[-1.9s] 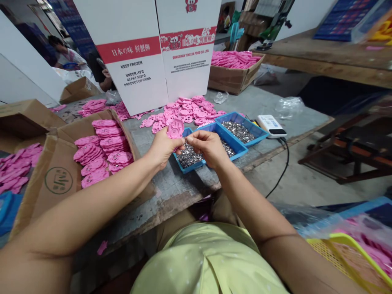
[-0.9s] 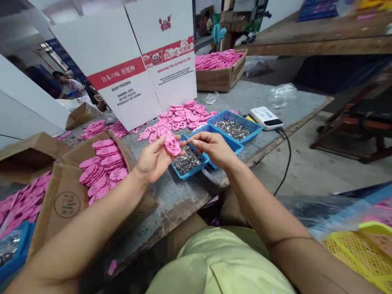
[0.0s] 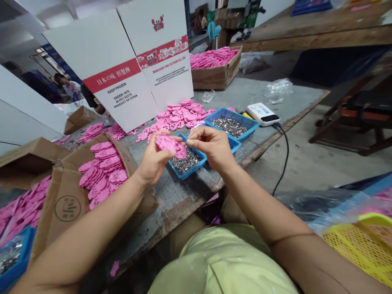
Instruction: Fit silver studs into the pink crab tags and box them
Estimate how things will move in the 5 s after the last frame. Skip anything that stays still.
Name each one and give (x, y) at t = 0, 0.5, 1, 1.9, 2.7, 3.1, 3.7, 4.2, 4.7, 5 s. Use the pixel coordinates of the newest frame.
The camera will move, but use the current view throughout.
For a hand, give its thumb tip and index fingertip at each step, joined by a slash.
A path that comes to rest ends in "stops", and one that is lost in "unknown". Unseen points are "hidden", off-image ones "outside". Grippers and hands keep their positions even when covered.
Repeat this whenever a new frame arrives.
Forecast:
pink crab tag: (171, 146) (170, 158) (168, 156) (170, 145) (172, 145) (168, 144) (168, 146) (172, 153) stops
small silver stud: (186, 143) (179, 149) (178, 148) (181, 148) (178, 149) hidden hidden hidden hidden hidden
small silver stud: hidden hidden hidden hidden hidden hidden hidden hidden (205, 134) (194, 136)
left hand: (178, 152)/(169, 135) (184, 149)/(180, 151) (186, 149)/(179, 150) (184, 157)/(173, 135) (185, 158)/(175, 136) (179, 151)/(171, 131) (176, 153)/(170, 131) (175, 158)/(176, 146) (174, 155)/(178, 148) (177, 155)/(179, 147)
right hand: (183, 140)/(192, 143) (179, 148)/(182, 153) (173, 149)/(183, 151) (179, 148)/(185, 150) (177, 149)/(185, 148) (184, 145)/(190, 143) (210, 148)/(209, 147) (211, 146)/(208, 146) (203, 136)/(208, 135) (194, 141)/(197, 137)

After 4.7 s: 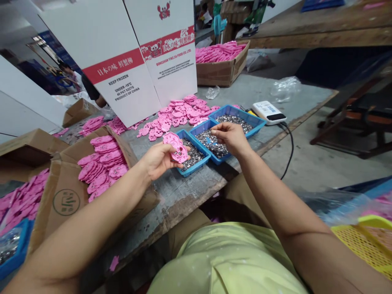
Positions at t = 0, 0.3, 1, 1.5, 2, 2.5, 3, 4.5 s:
pink crab tag: (176, 147) (175, 147) (175, 147) (168, 141) (167, 142) (164, 140) (168, 140) (167, 143)
small silver stud: (209, 131) (199, 132) (209, 130) (182, 141) (179, 141) (179, 141) (180, 140) (181, 148)
left hand: (178, 151)/(182, 144) (181, 151)/(183, 142) (182, 151)/(183, 143) (188, 148)/(179, 135) (185, 147)/(177, 136) (186, 146)/(174, 135) (186, 151)/(177, 137) (189, 151)/(180, 142)
right hand: (208, 132)/(213, 132) (200, 136)/(202, 133) (205, 130)/(212, 134) (182, 139)/(183, 142) (180, 140)/(179, 143) (184, 145)/(175, 141) (178, 142)/(179, 144) (180, 149)/(183, 148)

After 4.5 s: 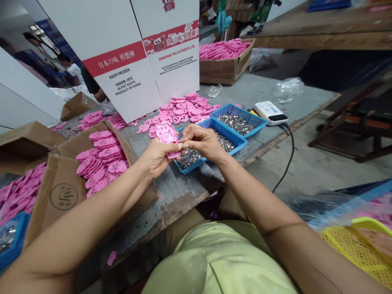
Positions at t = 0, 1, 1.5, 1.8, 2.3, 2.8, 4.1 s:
pink crab tag: (168, 139) (165, 137) (178, 133) (178, 133) (178, 133) (178, 134) (174, 134)
left hand: (190, 148)/(182, 138) (183, 146)/(175, 135) (189, 147)/(183, 131) (190, 148)/(184, 131) (189, 147)/(184, 129) (190, 148)/(185, 131) (183, 141)/(178, 133)
right hand: (181, 145)/(184, 144) (176, 138)/(183, 143) (185, 134)/(190, 137) (184, 136)/(188, 138) (183, 137)/(186, 139) (183, 136)/(186, 138) (235, 128)/(236, 127)

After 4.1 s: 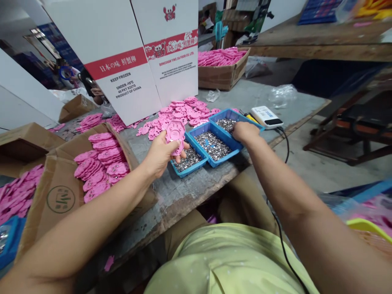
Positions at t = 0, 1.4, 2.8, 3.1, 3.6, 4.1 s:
pink crab tag: (175, 136) (174, 137) (165, 133) (170, 134) stops
left hand: (183, 144)/(179, 135) (180, 144)/(178, 135) (185, 142)/(168, 133) (187, 144)/(173, 134) (174, 137)/(176, 130) (174, 138)/(175, 129)
right hand: (234, 131)/(234, 130) (232, 130)/(234, 130) (174, 137)/(184, 140) (176, 140)/(185, 143) (181, 135)/(184, 137) (179, 136)/(183, 139)

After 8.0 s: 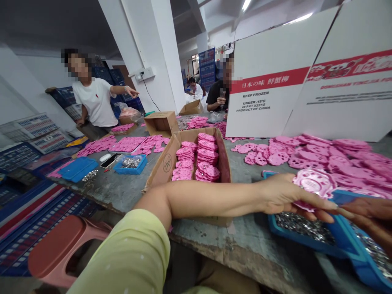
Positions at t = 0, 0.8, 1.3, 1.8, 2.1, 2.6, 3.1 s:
pink crab tag: (315, 186) (310, 176) (328, 163) (335, 169) (334, 168) (333, 167) (325, 167)
left hand: (353, 228)/(328, 210) (356, 217)/(317, 197) (322, 161)/(347, 151) (341, 180)/(353, 139) (340, 180)/(351, 140) (342, 181)/(350, 137) (329, 177)/(341, 142)

